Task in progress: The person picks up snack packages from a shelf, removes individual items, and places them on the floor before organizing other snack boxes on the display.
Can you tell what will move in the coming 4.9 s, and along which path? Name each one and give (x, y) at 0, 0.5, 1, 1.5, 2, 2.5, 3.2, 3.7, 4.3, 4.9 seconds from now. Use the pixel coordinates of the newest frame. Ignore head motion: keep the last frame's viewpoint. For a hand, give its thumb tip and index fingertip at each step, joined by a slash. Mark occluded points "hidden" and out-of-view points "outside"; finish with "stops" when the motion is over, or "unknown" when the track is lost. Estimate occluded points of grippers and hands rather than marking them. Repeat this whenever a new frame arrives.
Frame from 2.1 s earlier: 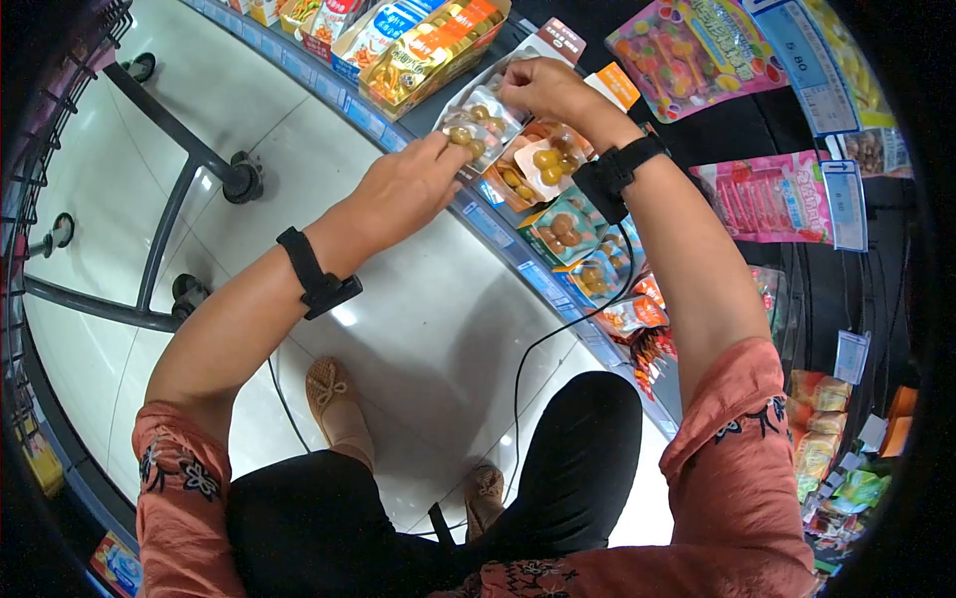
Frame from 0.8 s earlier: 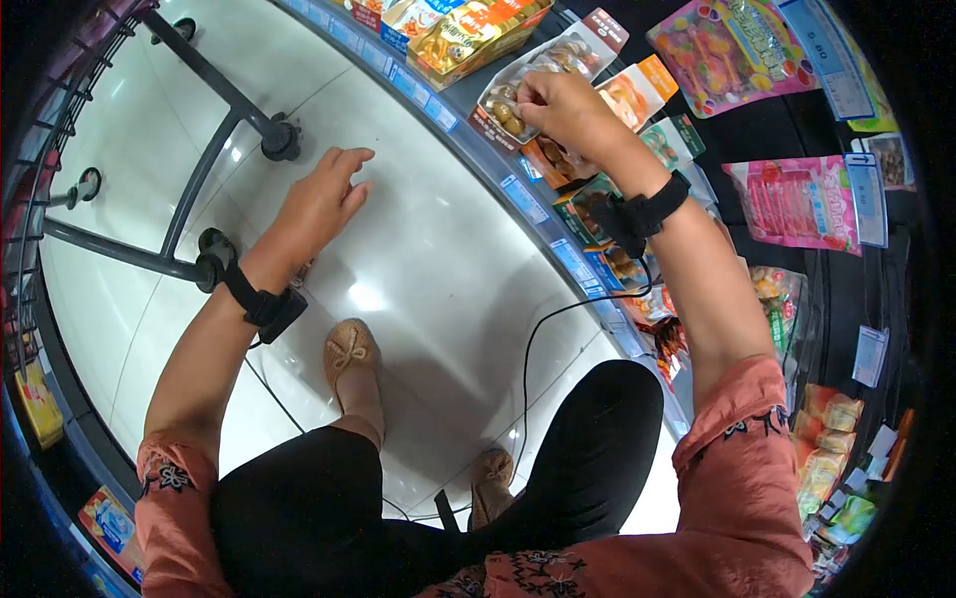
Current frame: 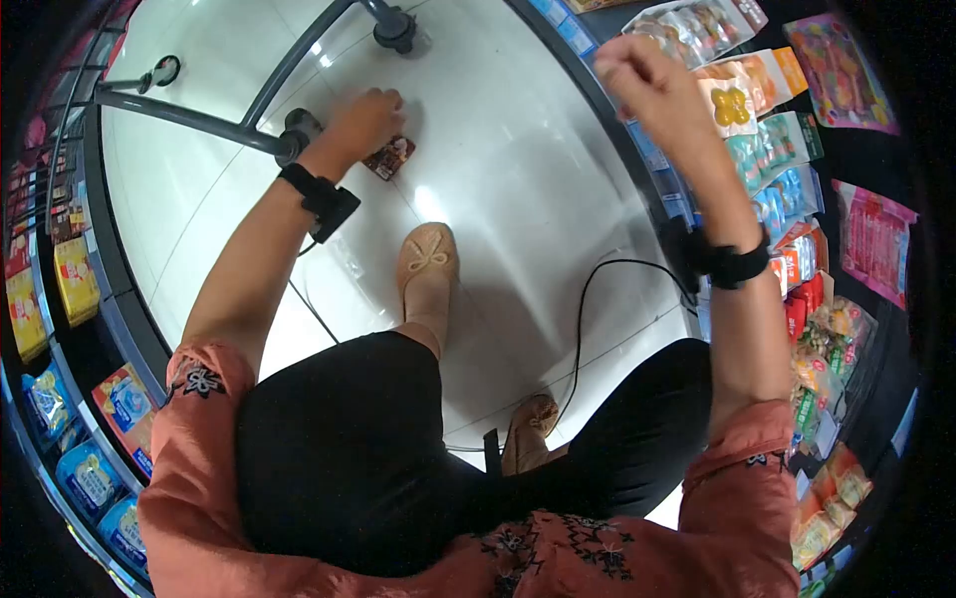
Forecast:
clear packet of brown quail eggs: (388, 155) (400, 148) (540, 89) (586, 93) (724, 30) (704, 32) stops
white packet of yellow quail eggs: (727, 106) (727, 106) (727, 106) (727, 106) (727, 106) (727, 106) (734, 106) (752, 90) (744, 93) (757, 106)
left hand: (399, 119)/(395, 104) (404, 161)/(390, 139) (506, 53)/(553, 82) (552, 70)/(552, 96) (556, 73)/(559, 107) (557, 100)/(552, 133) (613, 63)/(600, 51) (625, 105)/(613, 96) (600, 127)/(596, 114) (714, 120)/(753, 107)
right hand: (603, 66)/(601, 66) (543, 171)/(544, 171) (600, 89)/(578, 95) (638, 93)/(625, 99) (760, 44)/(751, 47) (733, 36)/(732, 52) (779, 117)/(769, 109) (778, 102)/(774, 109) (772, 91)/(768, 90) (755, 224)/(747, 215)

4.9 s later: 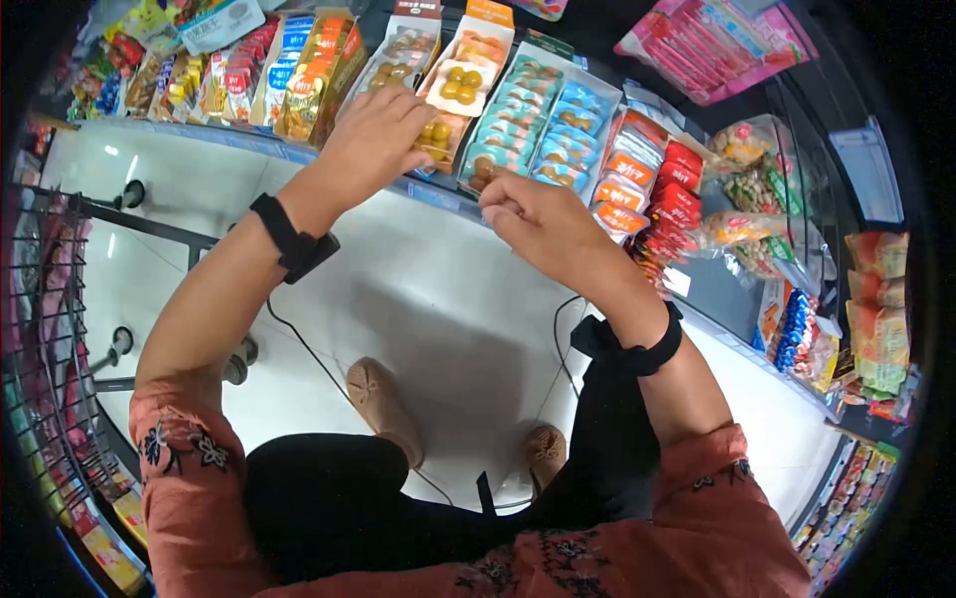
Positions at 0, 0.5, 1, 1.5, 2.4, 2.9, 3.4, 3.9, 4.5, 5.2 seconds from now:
left hand: (422, 156)/(436, 112) (430, 146)/(443, 115) (431, 143)/(443, 121) (447, 132)/(462, 94) (420, 154)/(422, 141) (407, 167)/(409, 163) (404, 167)/(408, 158) (409, 160)/(418, 153) (416, 159)/(418, 148) (417, 151)/(415, 132)
right hand: (492, 211)/(490, 206) (518, 201)/(516, 204) (505, 221)/(505, 221) (504, 260)/(505, 256) (501, 228)/(505, 203) (495, 232)/(504, 209) (493, 233)/(501, 212) (493, 230)/(501, 208) (495, 233)/(502, 210) (496, 228)/(497, 199)

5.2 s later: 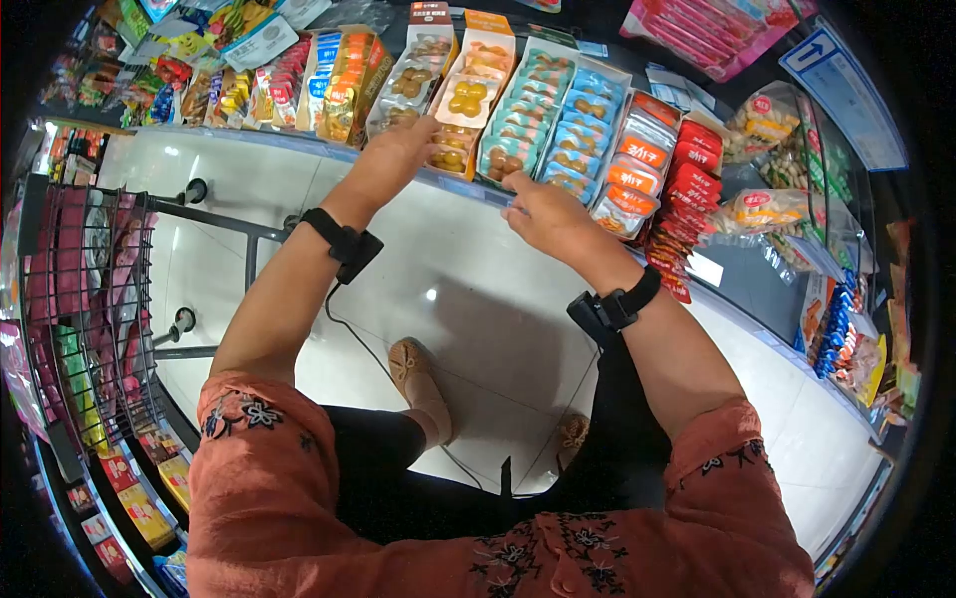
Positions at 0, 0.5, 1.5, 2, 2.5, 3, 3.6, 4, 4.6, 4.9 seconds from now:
left hand: (435, 147)/(432, 130) (434, 147)/(433, 129) (373, 144)/(375, 129) (373, 145)/(368, 135) (371, 138)/(364, 125) (421, 166)/(413, 154) (423, 171)/(411, 152) (416, 160)/(409, 142) (388, 154)/(385, 139) (390, 155)/(382, 141)

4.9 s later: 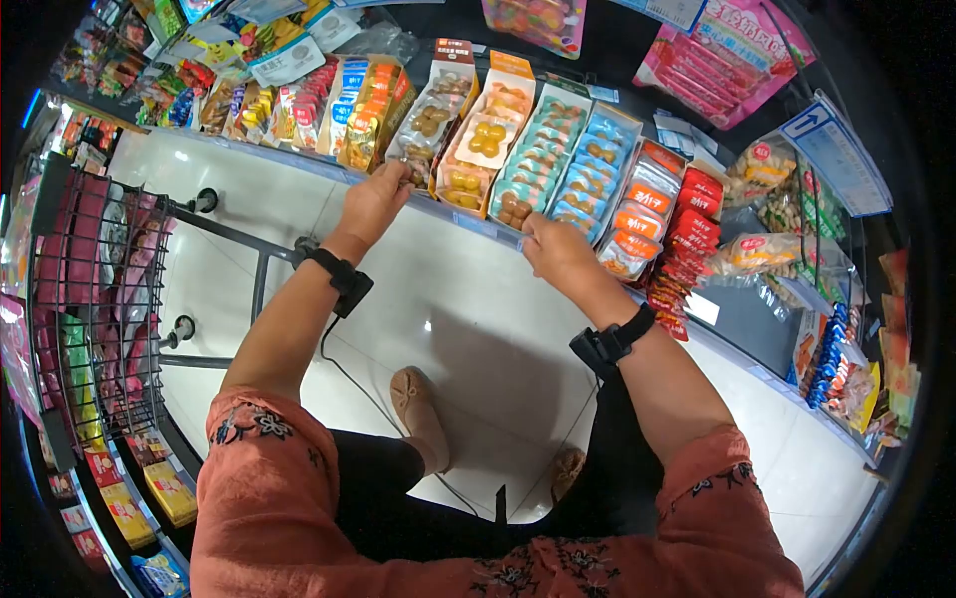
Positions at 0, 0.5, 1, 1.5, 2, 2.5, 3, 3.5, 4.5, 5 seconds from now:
left hand: (409, 188)/(403, 174) (502, 200)/(511, 168) (527, 226)/(537, 201) (523, 236)/(526, 229) (526, 236)/(530, 230) (512, 213)/(526, 190) (511, 223)/(518, 210) (509, 212)/(517, 206) (533, 123)/(556, 112) (528, 133)/(542, 132)
right hand: (526, 242)/(530, 238) (556, 228)/(562, 216) (575, 247)/(570, 246) (570, 250)/(564, 239) (573, 249)/(569, 243) (551, 231)/(552, 213) (551, 229)/(546, 206) (545, 230)/(548, 222) stops

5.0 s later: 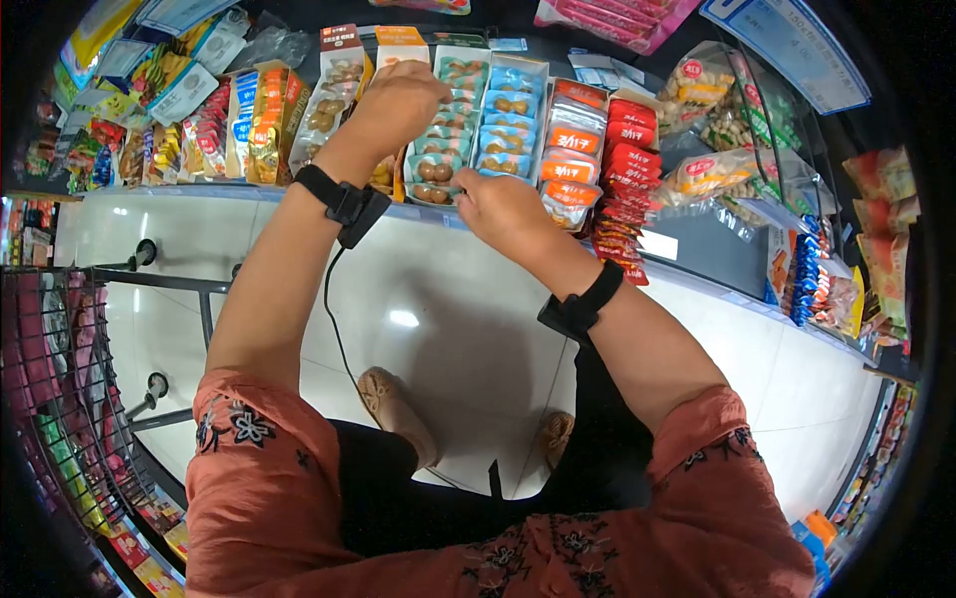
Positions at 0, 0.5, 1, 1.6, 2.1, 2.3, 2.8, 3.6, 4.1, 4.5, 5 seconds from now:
teal packet of brown quail eggs: (435, 172) (435, 172) (435, 172) (440, 170) (444, 160) (435, 173) (435, 173) (439, 172) (426, 122) (445, 107) (454, 109)
left hand: (425, 102)/(442, 97) (420, 112)/(435, 111) (411, 140)/(422, 140) (422, 179)/(434, 154) (425, 177)/(436, 159) (405, 142)/(409, 120) (421, 197)/(439, 162) (415, 189)/(420, 176) (396, 102)/(397, 94) (423, 85)/(428, 74) (437, 141)/(447, 109)
right hand: (460, 201)/(462, 187) (461, 199)/(462, 188) (460, 197)/(462, 192) (463, 186)/(461, 179) (463, 189)/(462, 180) (465, 195)/(465, 190) (474, 272)/(491, 265) (495, 259)/(508, 253) (491, 201)/(497, 192) (489, 205)/(496, 197) (481, 205)/(488, 200)

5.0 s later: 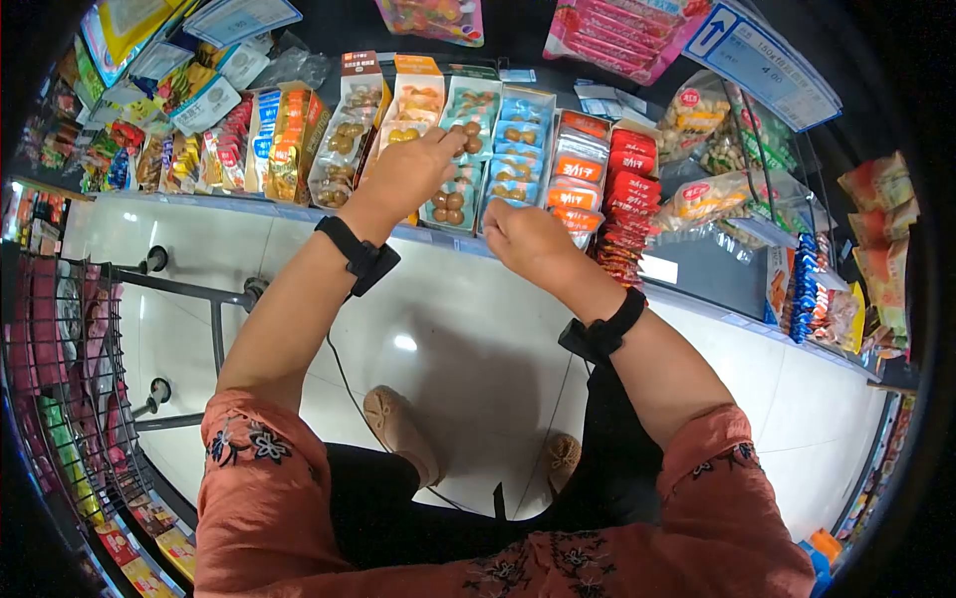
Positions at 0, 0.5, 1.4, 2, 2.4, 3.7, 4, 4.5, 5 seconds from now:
teal packet of brown quail eggs: (468, 138) (466, 139) (469, 140) (465, 139) (463, 138) (462, 161) stops
left hand: (451, 168)/(461, 137) (450, 189)/(457, 170) (458, 155)/(466, 126) (463, 162)/(460, 131) (448, 165)/(458, 136) (451, 176)/(473, 141) (452, 163)/(466, 122) (457, 194)/(472, 158) (494, 219)/(511, 204)
right hand: (491, 230)/(497, 225) (496, 228)/(504, 223) (529, 190)/(527, 185) (506, 230)/(510, 223) (497, 233)/(502, 227) (494, 236)/(499, 235) (499, 234)/(496, 231) (497, 262)/(492, 265) (503, 308)/(499, 306)

